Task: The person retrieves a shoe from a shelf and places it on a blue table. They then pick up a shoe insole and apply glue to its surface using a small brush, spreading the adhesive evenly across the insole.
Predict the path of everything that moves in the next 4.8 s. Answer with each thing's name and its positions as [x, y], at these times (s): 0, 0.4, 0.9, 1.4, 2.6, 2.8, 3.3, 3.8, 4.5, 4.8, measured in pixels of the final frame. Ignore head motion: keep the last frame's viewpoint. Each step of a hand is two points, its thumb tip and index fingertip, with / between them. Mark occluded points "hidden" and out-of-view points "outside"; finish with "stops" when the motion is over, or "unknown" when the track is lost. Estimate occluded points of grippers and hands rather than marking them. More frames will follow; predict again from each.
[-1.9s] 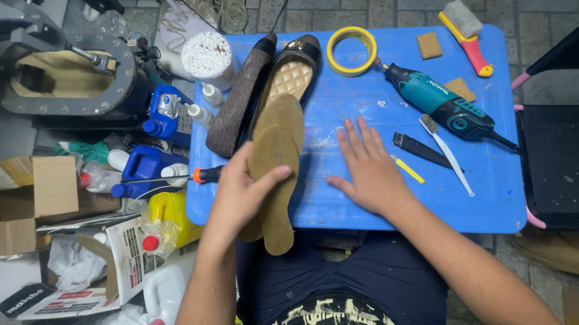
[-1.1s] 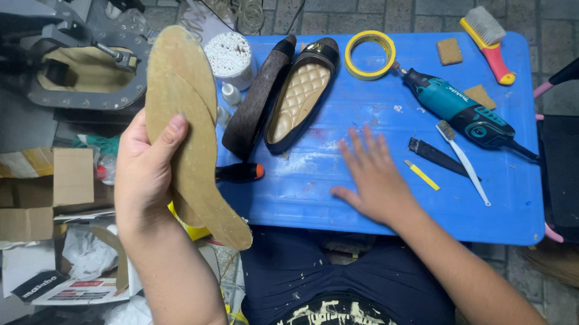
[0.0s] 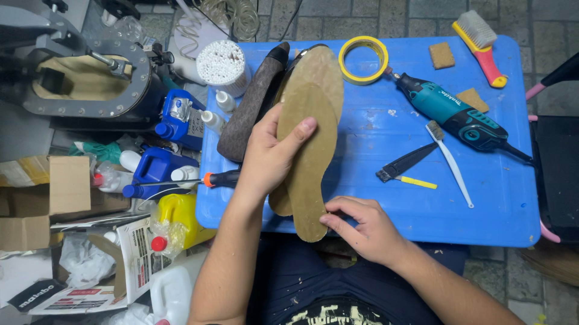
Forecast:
tan insole: [308, 155] [346, 140] [362, 158] [498, 209] [479, 187] stops
tan insole with shiny streaks: [301, 131] [330, 132] [355, 143] [353, 134] [349, 145] stops
teal rotary tool: [451, 113] [451, 113] [451, 113] [451, 113] [449, 56] [455, 65] stops
red and yellow scrub brush: [479, 49] [479, 49] [479, 49] [479, 49] [487, 20] [484, 19] hidden hidden hidden hidden
left hand: [310, 124]/[311, 110] [351, 110]/[351, 102] [365, 123]/[363, 116] [348, 126]/[335, 96] [439, 86]/[470, 45] [455, 149]/[475, 120] [424, 172]/[425, 159] [388, 166]/[398, 144] [394, 181]/[394, 172] [394, 190]/[404, 178]
right hand: [327, 220]/[324, 216] [359, 223]/[355, 210] [361, 200]/[359, 182] [511, 233]/[509, 221] [473, 189]/[482, 169] [492, 174]/[507, 144] [481, 176]/[503, 144] [459, 216]/[473, 181] [452, 205]/[492, 165] [415, 252]/[434, 209]

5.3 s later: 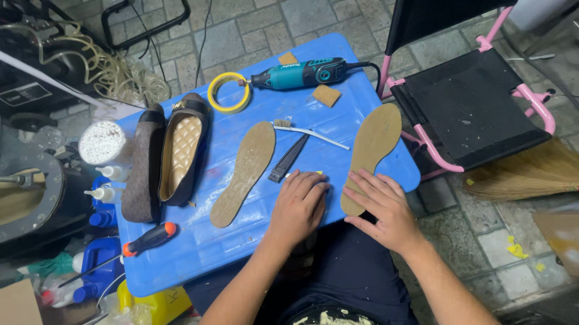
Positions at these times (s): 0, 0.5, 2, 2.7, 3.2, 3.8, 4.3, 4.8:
white toothbrush: [311, 133] [311, 133] [333, 126] [362, 151] [392, 146] [428, 151] [435, 149] [433, 151]
small clear glue bottle: [107, 194] [107, 194] [107, 194] [106, 200] [262, 154] [351, 138] [359, 137] [348, 164]
left hand: [324, 198]/[327, 187] [325, 199]/[328, 188] [158, 236]/[150, 230] [106, 199]/[97, 193] [259, 147]/[261, 125] [360, 145]/[351, 130] [363, 148]/[366, 125] [353, 174]/[350, 153]
right hand: [346, 220]/[344, 187] [348, 222]/[349, 189] [343, 131]/[342, 124] [371, 155]/[373, 151] [396, 151]/[399, 143] [428, 158]/[433, 151] [434, 158]/[437, 150] [433, 160]/[434, 150]

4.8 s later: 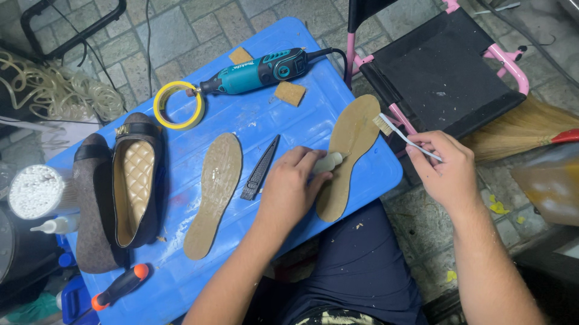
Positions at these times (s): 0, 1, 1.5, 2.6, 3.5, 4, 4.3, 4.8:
white toothbrush: [410, 142] [382, 175] [369, 202] [371, 145] [387, 116] [404, 102] [401, 120] [378, 159]
small clear glue bottle: [322, 165] [297, 227] [302, 170] [294, 130] stops
left hand: [329, 177]/[322, 154] [306, 236]/[295, 215] [311, 175]/[295, 153] [302, 141]/[279, 112] [343, 220]/[319, 209] [341, 219]/[318, 208] [349, 231]/[311, 207] [387, 320]/[383, 316]
right hand: [411, 148]/[411, 136] [391, 185]/[386, 173] [377, 210]/[373, 200] [373, 150]/[371, 141] [385, 120]/[385, 114] [404, 110]/[404, 104] [403, 123]/[405, 115] [381, 169]/[379, 160]

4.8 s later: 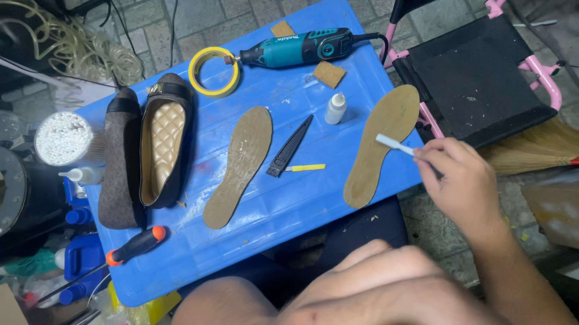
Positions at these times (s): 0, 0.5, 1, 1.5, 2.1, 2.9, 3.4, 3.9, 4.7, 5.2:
white toothbrush: [415, 153] [388, 189] [397, 195] [390, 207] [426, 179] [445, 171] [427, 164] [407, 196] [384, 211] [402, 197]
small clear glue bottle: [336, 109] [336, 109] [333, 115] [322, 144] [353, 131] [358, 149] [333, 205] [323, 216] [313, 141] [327, 115]
left hand: [429, 309]/[427, 304] [331, 146]/[303, 118] [339, 127]/[328, 99] [326, 156]/[325, 122] [351, 140]/[356, 118] [354, 163]/[362, 136] [333, 216]/[338, 192] [325, 227]/[328, 203] [309, 144]/[312, 133] [331, 126]/[323, 103]
right hand: [418, 163]/[416, 154] [393, 200]/[394, 196] [400, 208]/[401, 205] [394, 210]/[399, 209] [432, 189]/[431, 177] [450, 183]/[451, 169] [431, 174]/[431, 161] [412, 207]/[410, 195] [389, 222]/[389, 213] [402, 208]/[401, 200]

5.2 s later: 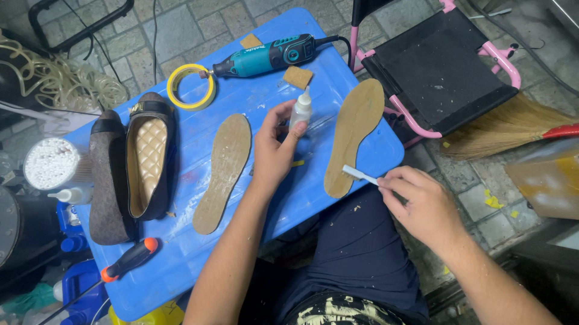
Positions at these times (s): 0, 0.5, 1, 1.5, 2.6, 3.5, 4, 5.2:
white toothbrush: [379, 183] [370, 193] [372, 185] [362, 191] [374, 181] [403, 105] [383, 84] [364, 113]
left hand: [306, 124]/[296, 104] [311, 132]/[294, 110] [310, 132]/[294, 109] [310, 132]/[292, 109] [311, 133]/[295, 111] [315, 135]/[300, 113] [309, 130]/[292, 110] [306, 131]/[291, 109]
right hand: [381, 194]/[378, 187] [379, 199]/[376, 193] [377, 193]/[376, 188] [368, 190]/[371, 186] [382, 181]/[380, 175] [404, 110]/[406, 107] [384, 88]/[381, 81] [366, 116]/[365, 114]

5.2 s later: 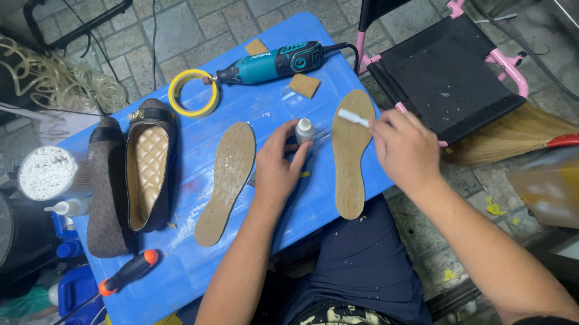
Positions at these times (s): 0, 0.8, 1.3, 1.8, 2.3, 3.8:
white toothbrush: [373, 125] [413, 117] [400, 108] [387, 103] [383, 106] [368, 144]
small clear glue bottle: [304, 133] [324, 113] [325, 112] [317, 151] [319, 186] [297, 110]
left hand: [312, 143]/[297, 121] [325, 127]/[323, 100] [328, 125]/[323, 101] [319, 164]/[313, 139] [318, 198]/[316, 173] [301, 123]/[290, 99]
right hand: [374, 129]/[373, 127] [414, 121]/[415, 109] [400, 111]/[399, 104] [386, 108]/[387, 100] [383, 110]/[382, 103] [373, 146]/[371, 140]

